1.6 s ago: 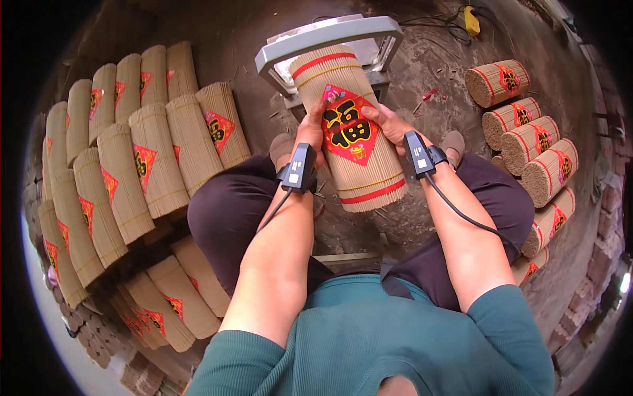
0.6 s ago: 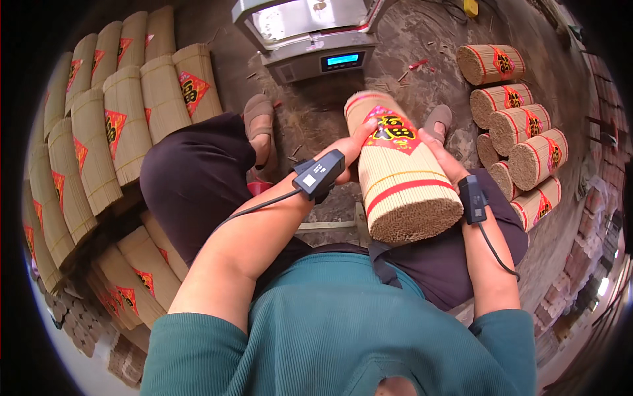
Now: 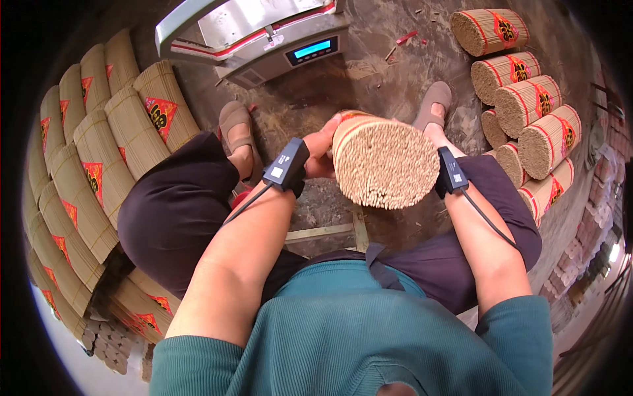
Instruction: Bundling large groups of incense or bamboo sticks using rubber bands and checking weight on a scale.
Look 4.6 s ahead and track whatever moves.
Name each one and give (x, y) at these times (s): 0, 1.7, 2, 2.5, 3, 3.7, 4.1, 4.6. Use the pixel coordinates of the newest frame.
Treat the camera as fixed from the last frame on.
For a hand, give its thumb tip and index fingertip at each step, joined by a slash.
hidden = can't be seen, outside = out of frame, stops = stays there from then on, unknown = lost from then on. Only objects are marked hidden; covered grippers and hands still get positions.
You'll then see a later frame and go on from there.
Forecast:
left hand: (340, 117)/(362, 135) (327, 124)/(328, 125) (324, 128)/(323, 129) (327, 130)/(325, 132) (325, 141)/(325, 141) (327, 144)/(327, 144) (332, 145)/(331, 146) (328, 142)/(325, 145)
right hand: (408, 122)/(383, 133) (366, 115)/(365, 116) (377, 117)/(374, 117) (381, 133)/(383, 133) (383, 142)/(387, 144) (380, 145)/(386, 146) (388, 145)/(393, 148) (401, 130)/(398, 141)

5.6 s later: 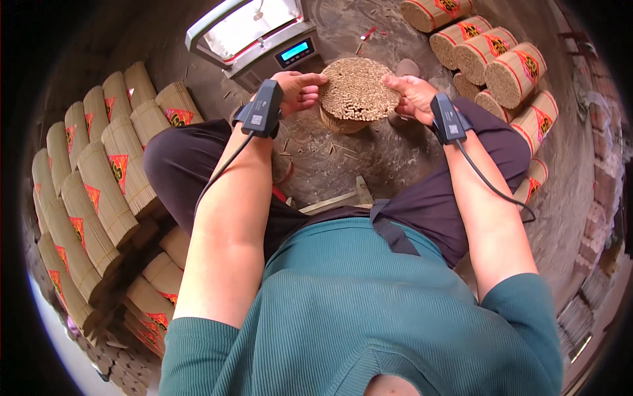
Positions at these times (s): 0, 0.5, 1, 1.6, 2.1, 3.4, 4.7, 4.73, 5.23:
bamboo stick bundle with red label: (356, 95) (351, 92) (347, 93) (349, 91) (357, 93) (543, 77) (535, 169) (535, 167) (532, 173)
left hand: (323, 77)/(319, 80) (319, 73)/(315, 76) (315, 87)/(310, 92) (318, 73)/(309, 79) (328, 68)/(323, 66) (527, 125)/outside (147, 42)/(169, 40) (146, 42)/(166, 41) (166, 51)/(177, 48)
right hand: (384, 77)/(382, 85) (377, 73)/(382, 81) (372, 83)/(387, 98) (374, 74)/(392, 79) (375, 70)/(379, 78) (582, 164)/(518, 76) (542, 181)/(534, 183) (543, 180)/(536, 182) (533, 191)/(539, 191)

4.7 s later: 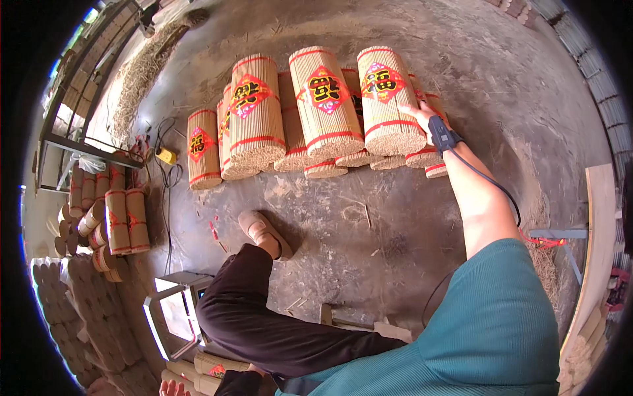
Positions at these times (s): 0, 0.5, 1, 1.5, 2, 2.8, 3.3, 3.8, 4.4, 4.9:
left hand: (161, 390)/(164, 379) (169, 385)/(170, 375) outside/(172, 382) outside outside outside outside outside outside outside
right hand: (399, 104)/(409, 102) (413, 121)/(421, 100) (407, 147)/(403, 121) (395, 151)/(387, 135) (412, 131)/(393, 112) (292, 228)/(284, 220) outside outside outside outside

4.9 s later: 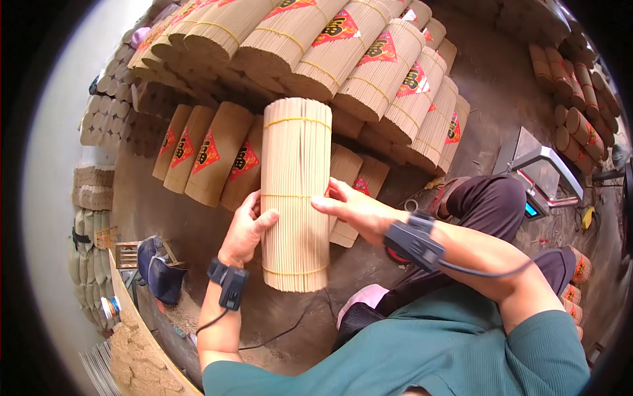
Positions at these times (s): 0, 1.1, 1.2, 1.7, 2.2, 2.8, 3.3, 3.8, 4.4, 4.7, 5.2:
bamboo stick bundle with red label: (296, 195) (584, 236) (582, 249) (565, 267) hidden hidden (557, 255) (534, 248) (527, 235) (527, 227) (527, 216)
left hand: (277, 213)/(274, 191) (576, 183)/(590, 214) (581, 198)/(588, 219) (563, 214)/(581, 239) unknown

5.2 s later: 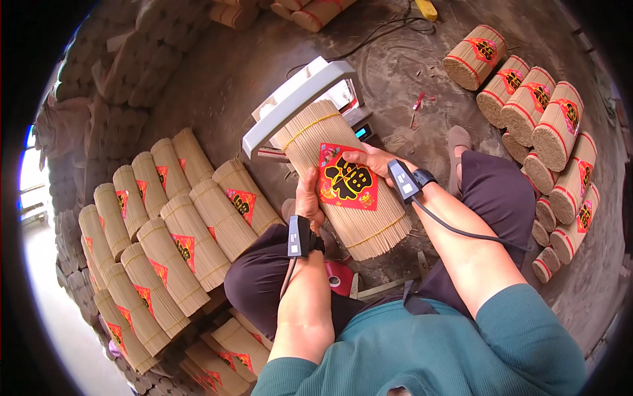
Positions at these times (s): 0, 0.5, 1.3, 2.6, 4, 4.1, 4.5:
bamboo stick bundle with red label: (341, 178) (347, 178) (348, 177) (345, 174) (315, 131) stops
left hand: (313, 169)/(325, 163) (320, 166)/(329, 160) (321, 174)/(340, 169) (342, 188)/(341, 174) (305, 139)/(314, 135) stops
right hand: (344, 154)/(335, 150) (350, 152)/(343, 152) (362, 179)/(358, 173) (356, 196)/(351, 170) (319, 143)/(322, 129) (320, 143)/(323, 129) (325, 139)/(335, 126)

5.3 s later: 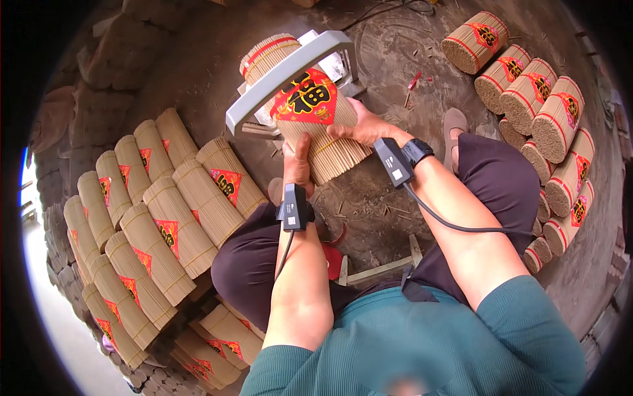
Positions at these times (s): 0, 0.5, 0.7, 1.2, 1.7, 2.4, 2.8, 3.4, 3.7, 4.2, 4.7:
bamboo stick bundle with red label: (304, 104) (306, 104) (306, 104) (319, 128) (378, 183) (565, 164) (509, 228) (374, 223) (368, 197) (351, 176) (338, 149)
left hand: (309, 135)/(308, 125) (307, 135)/(309, 123) (309, 135)/(310, 122) (317, 163)/(327, 150) (356, 255)/(355, 203) (432, 270)/(428, 204) outside/(205, 284) (250, 200)/(331, 155) (303, 166)/(332, 145) (313, 149)/(322, 143) (298, 127)/(311, 127)
right hand: (330, 132)/(340, 99) (332, 132)/(338, 101) (336, 133)/(340, 102) (344, 166)/(334, 135) (420, 262)/(415, 178) (596, 211)/(569, 133) (435, 339)/(436, 261) (460, 185)/(382, 175) (403, 187)/(367, 157) (359, 165)/(344, 141) (339, 135)/(325, 122)

